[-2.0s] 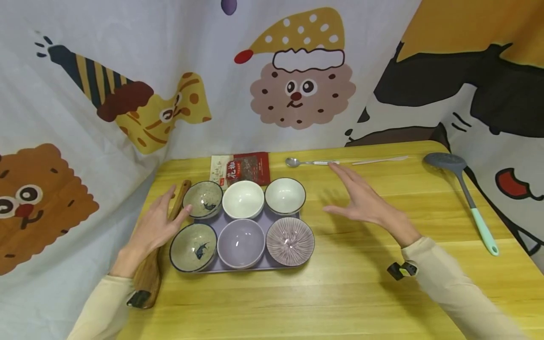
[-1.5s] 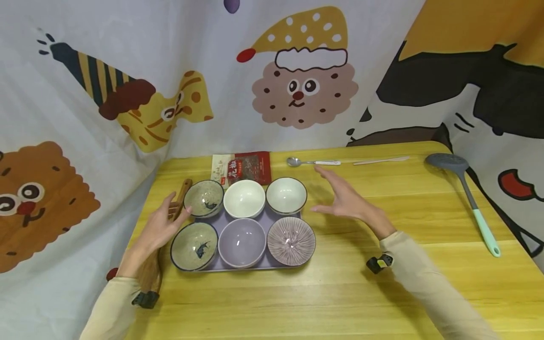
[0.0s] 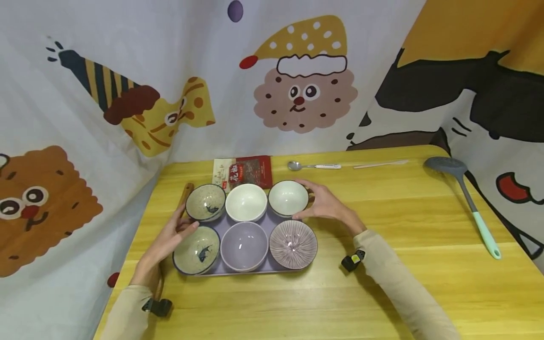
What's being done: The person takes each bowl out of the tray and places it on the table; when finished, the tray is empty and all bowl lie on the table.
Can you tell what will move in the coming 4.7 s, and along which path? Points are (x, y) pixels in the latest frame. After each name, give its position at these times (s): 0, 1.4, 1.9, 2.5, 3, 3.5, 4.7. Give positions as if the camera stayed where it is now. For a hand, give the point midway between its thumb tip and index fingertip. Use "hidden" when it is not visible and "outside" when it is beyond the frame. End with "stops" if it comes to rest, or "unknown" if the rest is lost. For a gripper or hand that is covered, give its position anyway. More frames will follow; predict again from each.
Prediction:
white bowl with dark rim: (288, 198) (322, 179) (354, 174) (394, 172) (411, 171) (420, 172) (419, 170)
right hand: (295, 199) (331, 183) (361, 177) (398, 175) (420, 173) (429, 173) (407, 170)

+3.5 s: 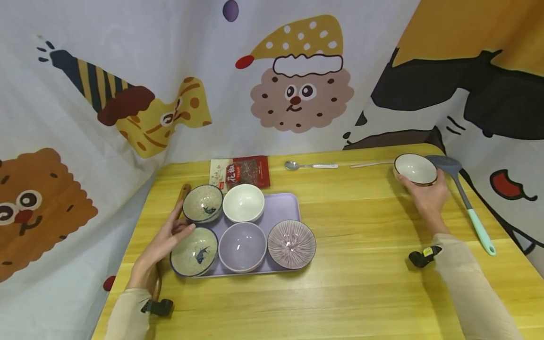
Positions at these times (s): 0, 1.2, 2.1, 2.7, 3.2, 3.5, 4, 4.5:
purple striped bowl: (292, 245) (292, 245) (292, 245) (292, 245) (292, 244) (293, 243) (305, 234) (337, 222)
right hand: (424, 171) (403, 168) (329, 209) (302, 242) (298, 246) (300, 244) (311, 236) (344, 225)

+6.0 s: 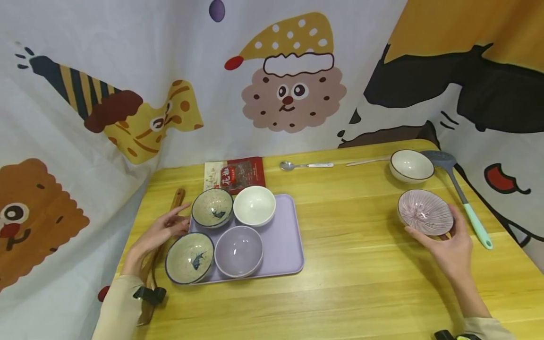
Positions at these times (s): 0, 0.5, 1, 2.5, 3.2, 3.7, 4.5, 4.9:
purple striped bowl: (425, 213) (435, 215) (441, 213) stops
right hand: (432, 218) (443, 220) (449, 217) (397, 174) (319, 159) (274, 181) (261, 205) (264, 203)

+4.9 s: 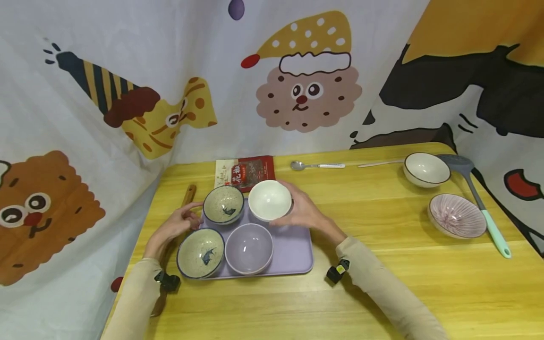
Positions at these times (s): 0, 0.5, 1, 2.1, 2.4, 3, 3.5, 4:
plain white bowl: (270, 201) (296, 181) (338, 164) (378, 171) stops
right hand: (275, 202) (302, 184) (345, 168) (382, 172) (382, 173) (386, 173) (384, 169) (354, 172)

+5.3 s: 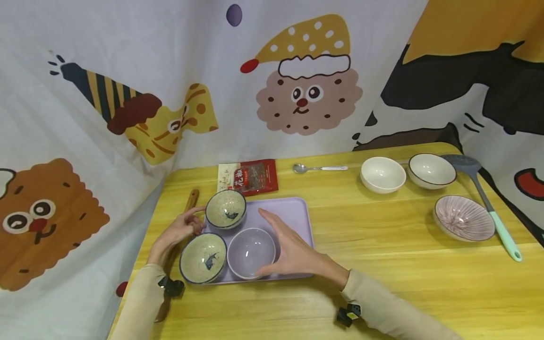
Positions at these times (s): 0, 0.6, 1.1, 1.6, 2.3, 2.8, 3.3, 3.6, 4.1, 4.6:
plain lavender bowl: (252, 253) (251, 253) (253, 253) (269, 243) (300, 231) (328, 224) (360, 221) (379, 222) (401, 220) (409, 218)
right hand: (259, 242) (255, 255) (257, 255) (272, 246) (302, 234) (333, 228) (366, 224) (385, 225) (408, 223) (417, 221)

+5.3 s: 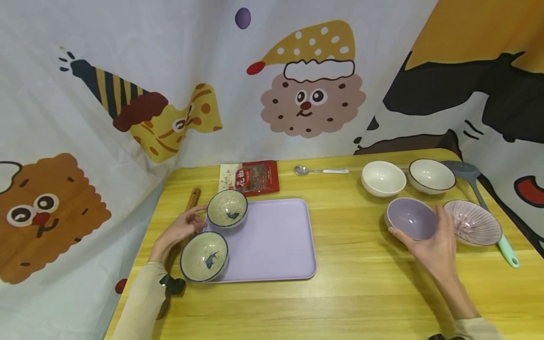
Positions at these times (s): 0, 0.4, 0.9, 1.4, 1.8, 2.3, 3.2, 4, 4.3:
small beige fish-pattern bowl: (227, 209) (227, 209) (227, 209) (227, 209) (227, 209) (227, 207) (229, 204) (252, 190) (269, 182)
right hand: (419, 219) (396, 196) (328, 181) (280, 189) (253, 199) (233, 207) (234, 203) (257, 191) (273, 184)

